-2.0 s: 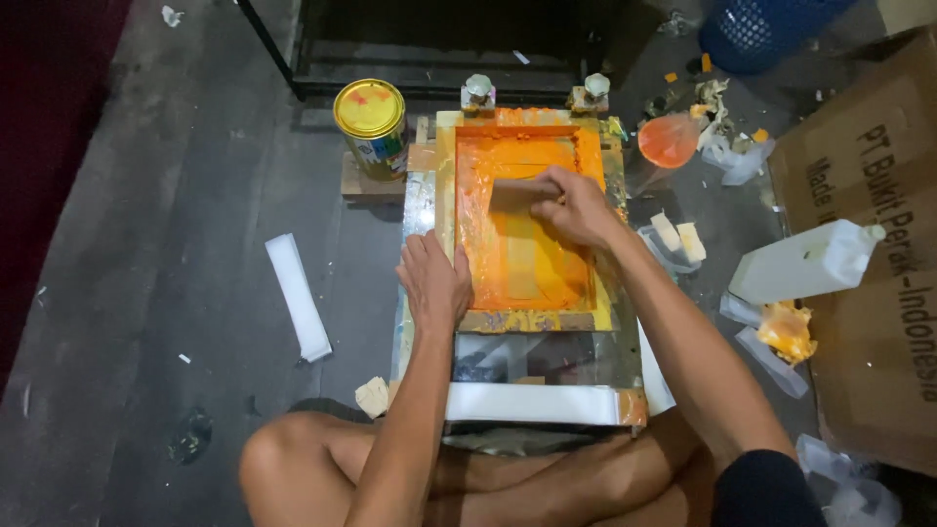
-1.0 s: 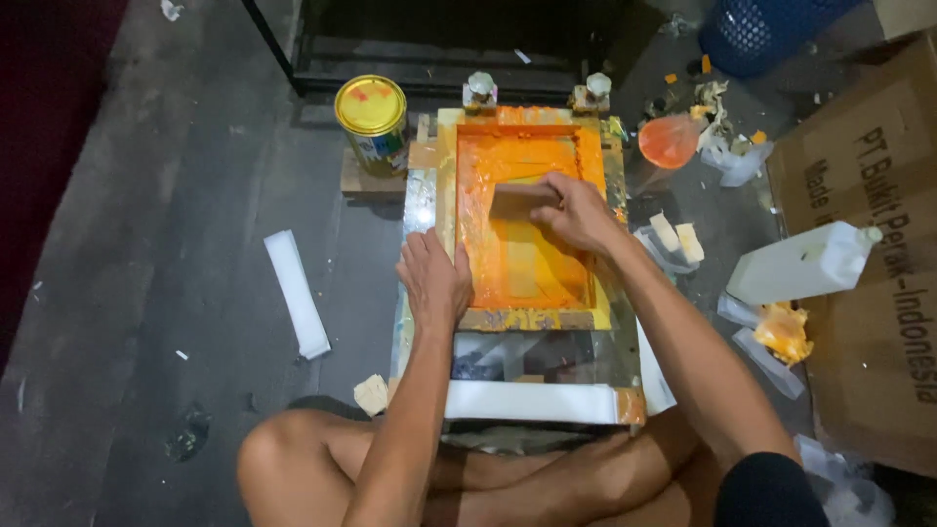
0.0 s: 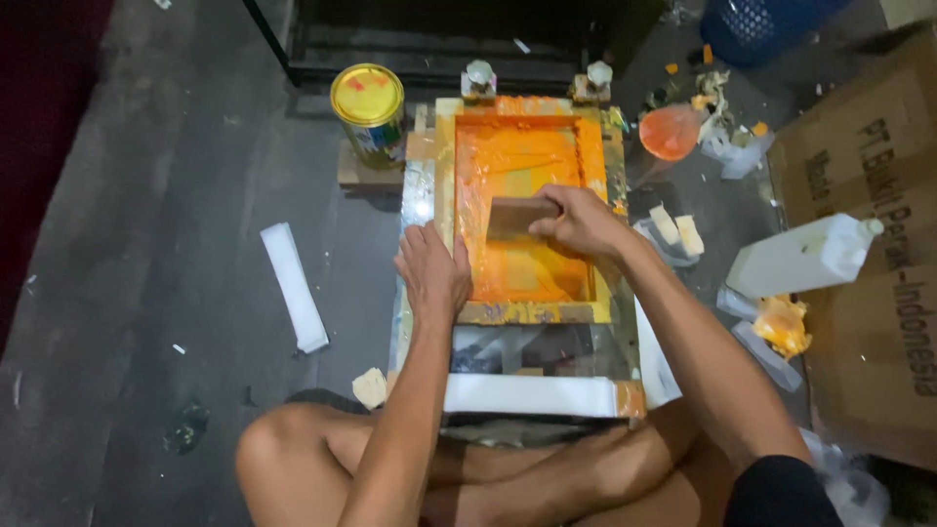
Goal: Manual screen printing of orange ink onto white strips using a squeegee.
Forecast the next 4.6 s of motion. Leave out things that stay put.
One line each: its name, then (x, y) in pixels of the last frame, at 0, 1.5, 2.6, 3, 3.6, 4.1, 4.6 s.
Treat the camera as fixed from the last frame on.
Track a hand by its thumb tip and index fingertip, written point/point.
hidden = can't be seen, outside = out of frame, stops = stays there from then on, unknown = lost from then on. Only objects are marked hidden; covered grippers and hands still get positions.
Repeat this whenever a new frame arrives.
wooden squeegee: (521, 217) (526, 240) (525, 253) (525, 269) (523, 227) (524, 261) (521, 207)
right hand: (534, 232)/(532, 209) (533, 253)/(531, 229) (535, 261)/(527, 242) (541, 276)/(530, 259) (533, 240)/(533, 215) (537, 275)/(530, 252) (532, 222)/(526, 201)

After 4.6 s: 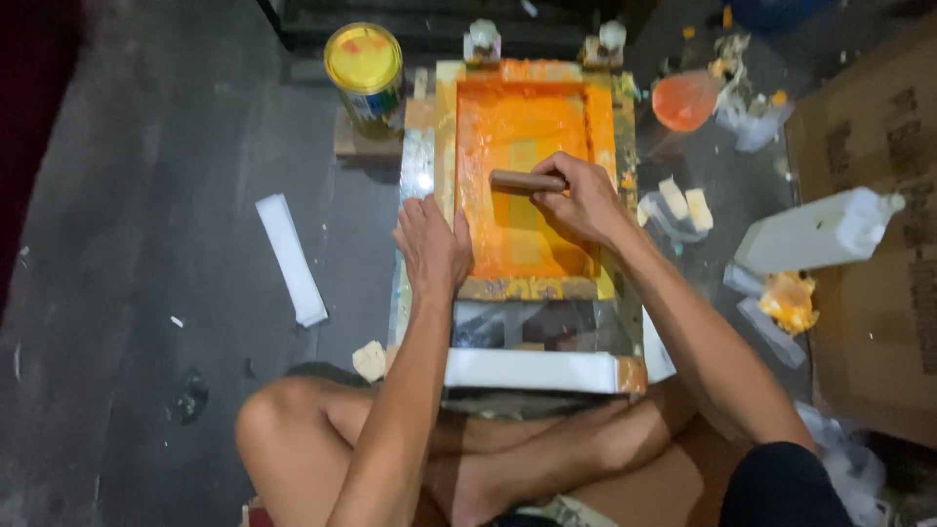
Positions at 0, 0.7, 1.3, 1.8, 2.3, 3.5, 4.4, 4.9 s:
wooden squeegee: (527, 183) (525, 211) (532, 259) (524, 182) (531, 233) (532, 274) (531, 235) (526, 203)
right hand: (539, 199)/(533, 176) (541, 227)/(533, 203) (555, 270)/(542, 246) (538, 200)/(533, 172) (549, 242)/(541, 223) (560, 284)/(546, 260) (548, 246)/(542, 221) (541, 210)/(539, 184)

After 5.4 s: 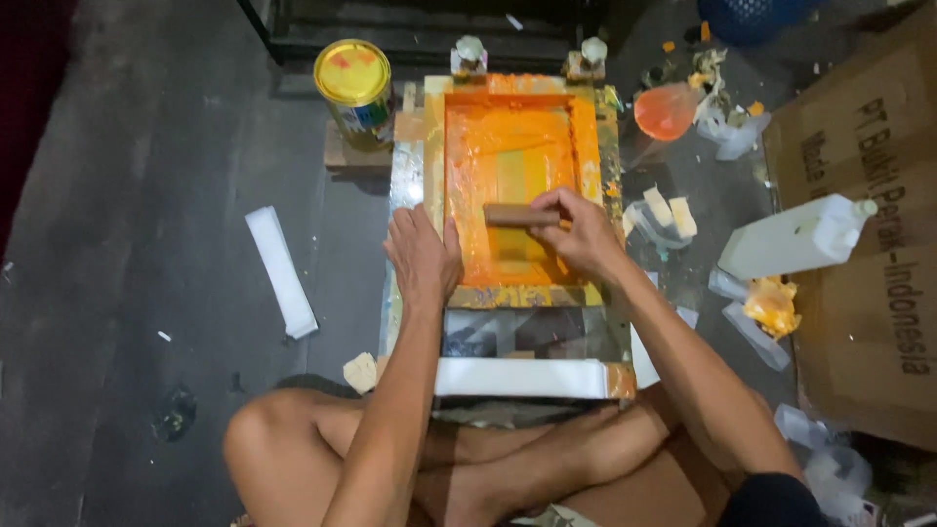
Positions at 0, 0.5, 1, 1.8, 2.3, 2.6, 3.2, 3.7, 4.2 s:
wooden squeegee: (521, 217) (542, 253) (605, 251) (617, 241) stops
wooden printing screen with orange ink: (512, 190) (512, 190) (527, 202) (533, 189) (546, 158) (541, 158) (534, 188) stops
translucent white strip: hidden hidden hidden hidden (534, 287) (526, 293) (561, 377) (447, 293) (232, 274)
left hand: (454, 219)/(427, 210) (461, 234)/(431, 222) (481, 308)/(446, 265) (475, 312)/(446, 262) (475, 249)/(432, 198) (469, 249)/(427, 199) (478, 312)/(440, 261) (366, 296)/(384, 288) (248, 272)/(263, 270)
right hand: (537, 232)/(535, 207) (553, 274)/(562, 251) (608, 276)/(633, 264) (590, 356)/(594, 351) (523, 351)/(517, 312) (520, 349)/(524, 328) (637, 338)/(641, 315) (532, 289)/(541, 271) (301, 331)/(317, 308)

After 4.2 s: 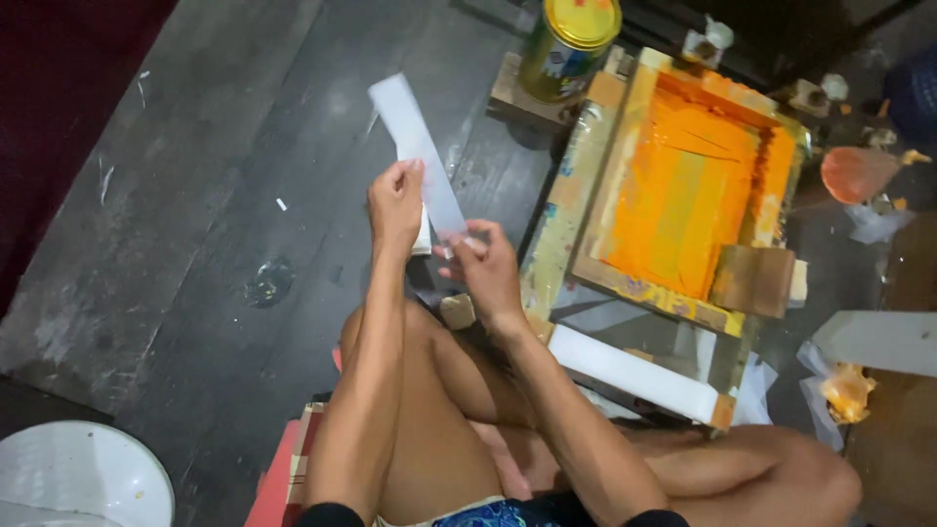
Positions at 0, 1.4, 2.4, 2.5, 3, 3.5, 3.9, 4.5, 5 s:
translucent white strip: (426, 161) (407, 166) (517, 235) stops
left hand: (417, 165)/(425, 170) (397, 173)/(400, 176) (621, 307)/(635, 292) (642, 331)/(654, 317) (657, 365)/(656, 351) (652, 368)/(647, 357) (681, 380)/(678, 368) (614, 405)/(628, 357) (612, 401)/(626, 366)
right hand: (455, 241)/(470, 226) (425, 208)/(429, 206) (773, 380)/(775, 367) (790, 401)/(791, 392) (739, 397)/(740, 391) (714, 395)/(710, 383) (716, 398)/(708, 384) (662, 409)/(680, 370) (669, 421)/(684, 387)

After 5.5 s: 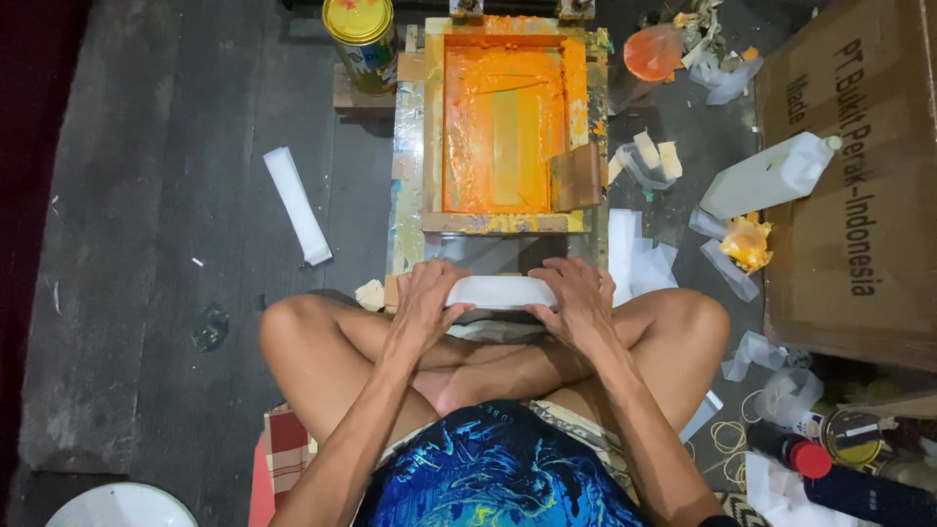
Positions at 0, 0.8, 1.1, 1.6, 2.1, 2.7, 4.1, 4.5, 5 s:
translucent white strip: (501, 290) (502, 292) (499, 293) (498, 287) (505, 266) (503, 260) (519, 267) (518, 251) (507, 266)
left hand: (472, 311)/(471, 275) (475, 310)/(472, 273) (478, 308)/(473, 276) (491, 295)/(479, 265) (442, 251)/(451, 250) (426, 245)/(439, 246) (507, 273)/(507, 272) (446, 262)/(467, 251) (480, 279)/(475, 261)
right hand: (528, 308)/(531, 273) (531, 308)/(530, 276) (529, 310)/(529, 279) (525, 278)/(521, 270) (570, 270)/(564, 253) (559, 274)/(570, 246) (546, 266)/(529, 246) (596, 263)/(582, 255) (571, 265)/(564, 245)

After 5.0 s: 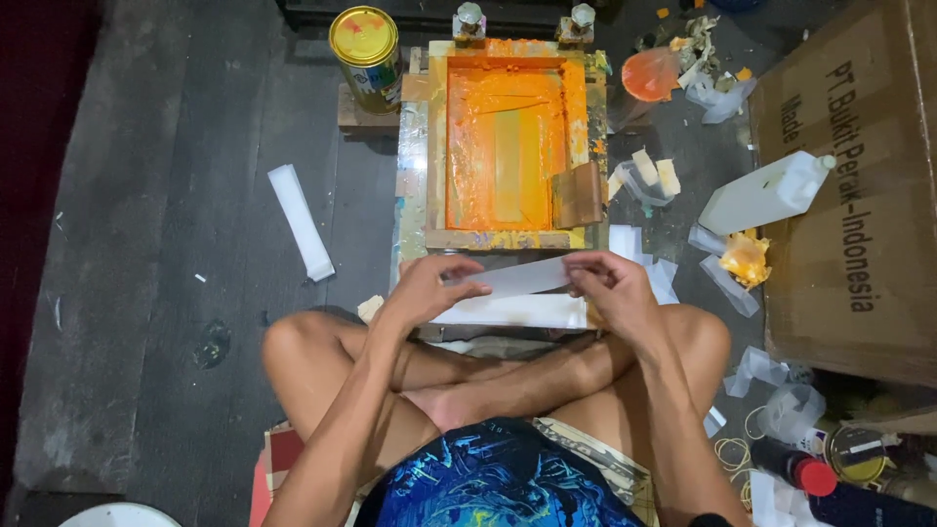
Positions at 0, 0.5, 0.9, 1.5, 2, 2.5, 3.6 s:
wooden printing screen with orange ink: (508, 145) (508, 145) (508, 145) (510, 149) (511, 122) (518, 107) (514, 122)
translucent white strip: (512, 278) (525, 272) (521, 269) (527, 281) (529, 238) (522, 215) (512, 231)
left hand: (484, 291)/(480, 273) (468, 283)/(470, 286) (453, 267)/(459, 265) (432, 249)/(426, 229) (436, 212)/(416, 182) (429, 169)/(416, 141) (430, 225)/(418, 198)
right hand: (575, 278)/(568, 258) (600, 267)/(596, 251) (595, 277)/(596, 253) (604, 290)/(592, 281) (550, 281)/(551, 261) (515, 290)/(519, 261) (541, 291)/(534, 260)

